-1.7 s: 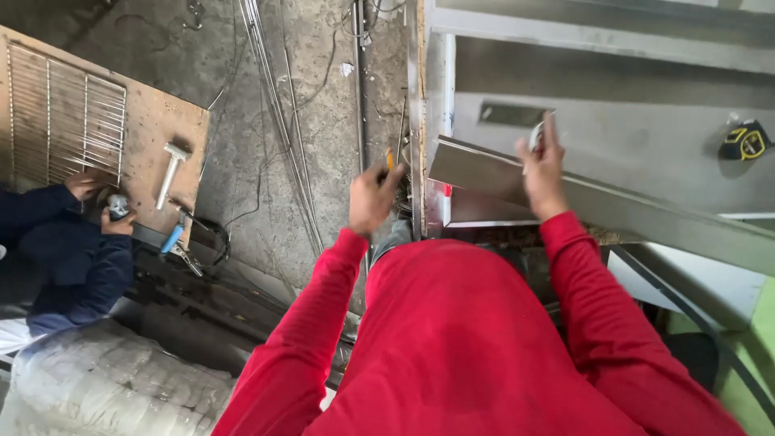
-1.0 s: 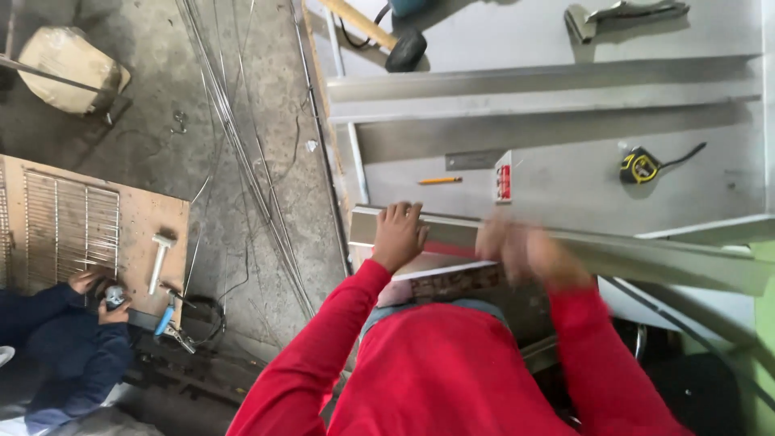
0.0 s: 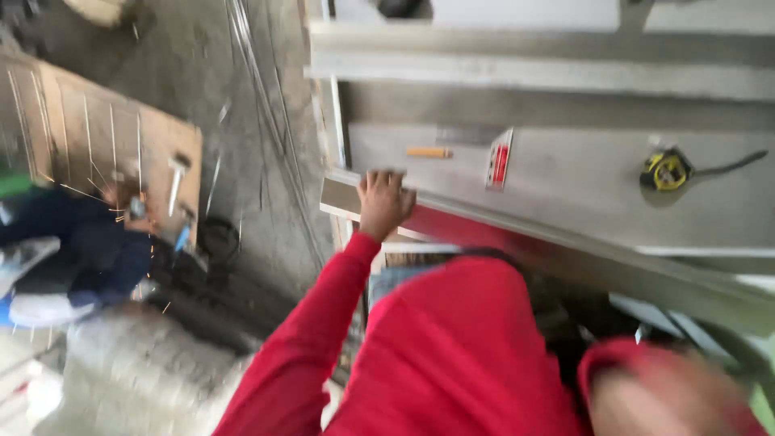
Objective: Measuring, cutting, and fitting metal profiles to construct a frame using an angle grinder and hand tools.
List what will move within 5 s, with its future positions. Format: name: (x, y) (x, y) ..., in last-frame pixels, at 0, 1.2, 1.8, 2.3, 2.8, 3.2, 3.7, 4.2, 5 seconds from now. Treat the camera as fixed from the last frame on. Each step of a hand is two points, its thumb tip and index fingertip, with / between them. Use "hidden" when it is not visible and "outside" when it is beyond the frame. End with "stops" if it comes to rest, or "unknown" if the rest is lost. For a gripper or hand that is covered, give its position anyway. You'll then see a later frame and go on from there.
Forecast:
long steel channel profile: (545, 252) (534, 252) (542, 259) (495, 238) (467, 237) (463, 220) (437, 235) (481, 219) (491, 219)
blue angle grinder: hidden outside (151, 215) (211, 382) (162, 379) (160, 363) (175, 302) (173, 307) (224, 306)
left hand: (413, 193)/(403, 177) outside (181, 236)/(181, 211) (294, 322)/(301, 327) (267, 295)/(280, 305) (258, 274)/(276, 287) (259, 219)/(293, 220) (289, 264)/(268, 257) (329, 281)/(306, 272)
right hand: (629, 313)/(632, 308) (447, 247)/(468, 214) (455, 251)/(466, 206) (464, 248)/(460, 198) (434, 229)/(451, 184) (415, 205)/(429, 152) (292, 283)/(300, 248) (374, 180)/(377, 140) (426, 187)/(423, 181)

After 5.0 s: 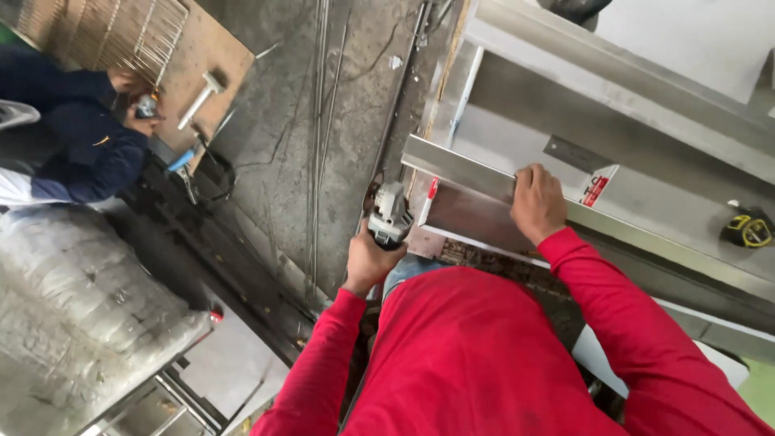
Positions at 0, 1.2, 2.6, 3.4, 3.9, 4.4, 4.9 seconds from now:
long steel channel profile: (599, 236) (615, 252) (619, 270) (625, 271) (626, 268) (626, 269) (630, 275)
blue angle grinder: (385, 228) (390, 231) (399, 231) (400, 227) stops
right hand: (524, 186)/(523, 179) (474, 192)/(496, 189) (469, 200)/(496, 192) (466, 205)/(494, 191) stops

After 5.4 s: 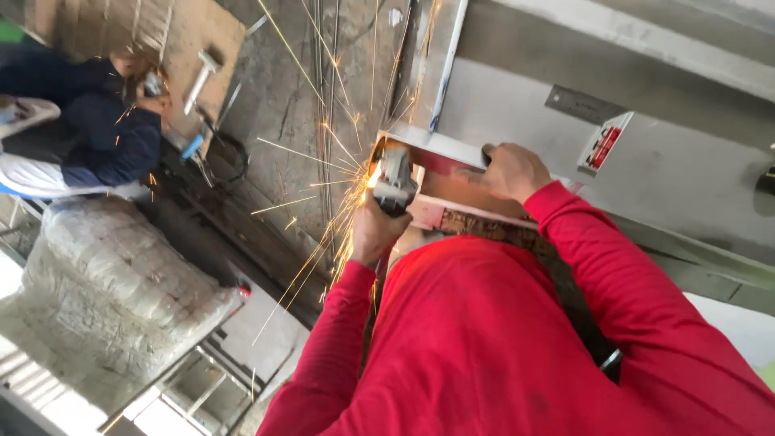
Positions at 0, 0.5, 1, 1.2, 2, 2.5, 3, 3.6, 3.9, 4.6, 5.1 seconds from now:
long steel channel profile: (630, 239) (631, 236) (630, 238) (628, 237) (630, 237) (626, 236) (595, 192) (607, 197) (610, 176) (581, 189) (574, 192)
blue angle grinder: (391, 191) (391, 186) (391, 189) (392, 188) (392, 187) (391, 183) (378, 201) (363, 204) (366, 198) (385, 194) (388, 191)
left hand: (410, 213)/(383, 197) (410, 209)/(383, 192) (406, 213)/(378, 191) (408, 216)/(382, 196) (407, 210)/(381, 194) (407, 205)/(380, 188) (400, 220)/(369, 210) (389, 219)/(362, 206) (393, 214)/(362, 200) (401, 218)/(375, 203) (404, 213)/(378, 197)
right hand: (460, 176)/(486, 156) (452, 173)/(487, 153) (450, 176)/(487, 154) (464, 173)/(487, 160) (450, 170)/(486, 152) (447, 191)/(481, 151) (460, 176)/(493, 131) (458, 176)/(479, 123) (460, 169)/(473, 121) (441, 179)/(459, 123) (441, 173)/(459, 122)

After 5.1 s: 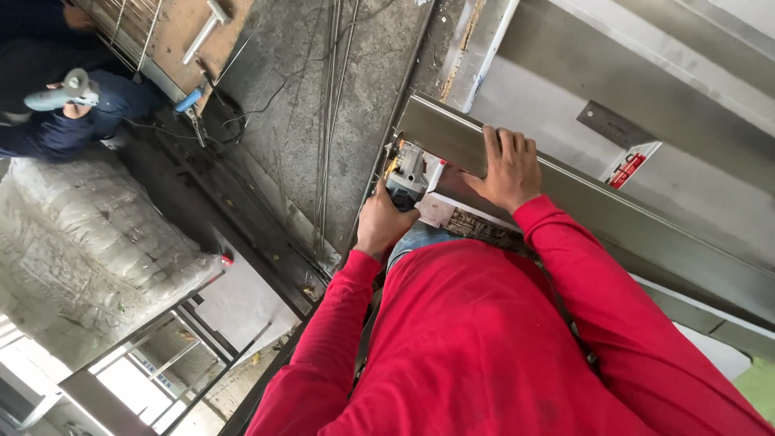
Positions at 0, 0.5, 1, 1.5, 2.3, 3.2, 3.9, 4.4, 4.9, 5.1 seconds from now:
long steel channel profile: (593, 216) (598, 216) (605, 216) (603, 212) (602, 208) (606, 209) (609, 213) stops
blue angle grinder: (403, 187) (406, 183) (406, 176) (408, 170) (406, 171) (411, 162) (412, 157) (418, 147) (421, 139) (412, 140)
left hand: (418, 212)/(392, 191) (422, 210)/(394, 192) (423, 205)/(393, 183) (423, 198)/(397, 179) (420, 200)/(393, 184) (427, 191)/(398, 170) (429, 189)/(400, 170) (431, 179)/(404, 162) (435, 171)/(406, 153) (429, 169)/(398, 155)

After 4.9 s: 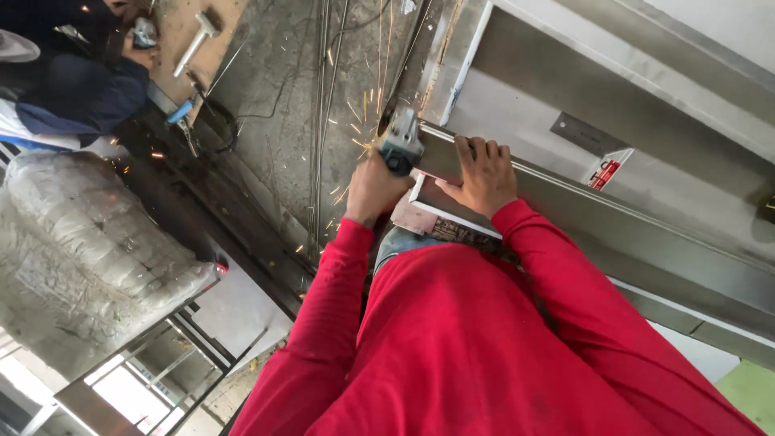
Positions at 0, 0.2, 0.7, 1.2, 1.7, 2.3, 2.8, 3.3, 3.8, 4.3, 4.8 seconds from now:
blue angle grinder: (398, 150) (389, 152) (359, 199) (379, 208) (387, 198) (389, 193) (390, 187) (389, 188) (387, 186) (387, 185) (386, 178)
left hand: (413, 182)/(385, 164) (405, 180)/(376, 167) (384, 221)/(353, 205) (396, 232)/(366, 216) (402, 224)/(374, 208) (406, 219)/(379, 201) (405, 213)/(378, 194) (401, 215)/(374, 194) (405, 214)/(373, 189) stops
right hand: (441, 180)/(458, 138) (442, 190)/(460, 139) (447, 178)/(480, 156) (436, 179)/(450, 158) (434, 175)/(455, 161) (435, 174)/(455, 164) (431, 172)/(453, 161) (432, 178)/(455, 158) (427, 180)/(453, 162) stops

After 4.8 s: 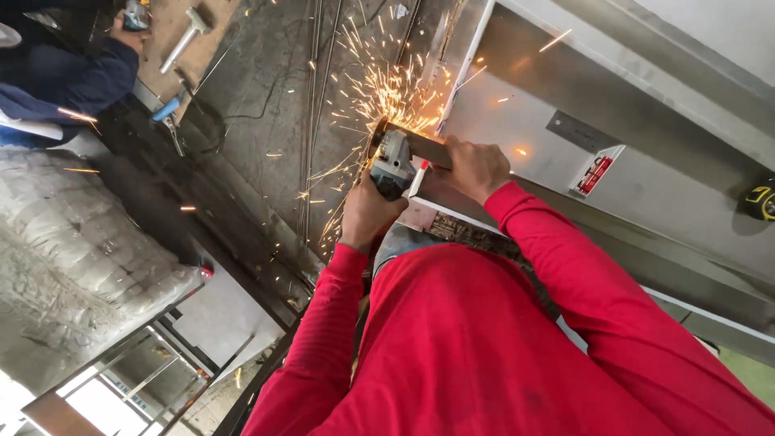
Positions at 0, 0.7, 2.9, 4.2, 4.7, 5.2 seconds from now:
long steel channel profile: (581, 218) (575, 219) (665, 11) (553, 140) (546, 151) (510, 120)
blue angle grinder: (389, 171) (384, 171) (333, 213) (633, 339) (665, 396) (540, 352)
left hand: (405, 202)/(377, 182) (403, 201)/(378, 181) (346, 219)/(350, 201) (607, 253)/(681, 226) (577, 255)/(638, 234) (548, 248)/(606, 231)
right hand: (433, 174)/(452, 155) (438, 175)/(453, 157) outside (670, 356)/(647, 318) (713, 435)/(686, 390) (571, 345)/(541, 332)

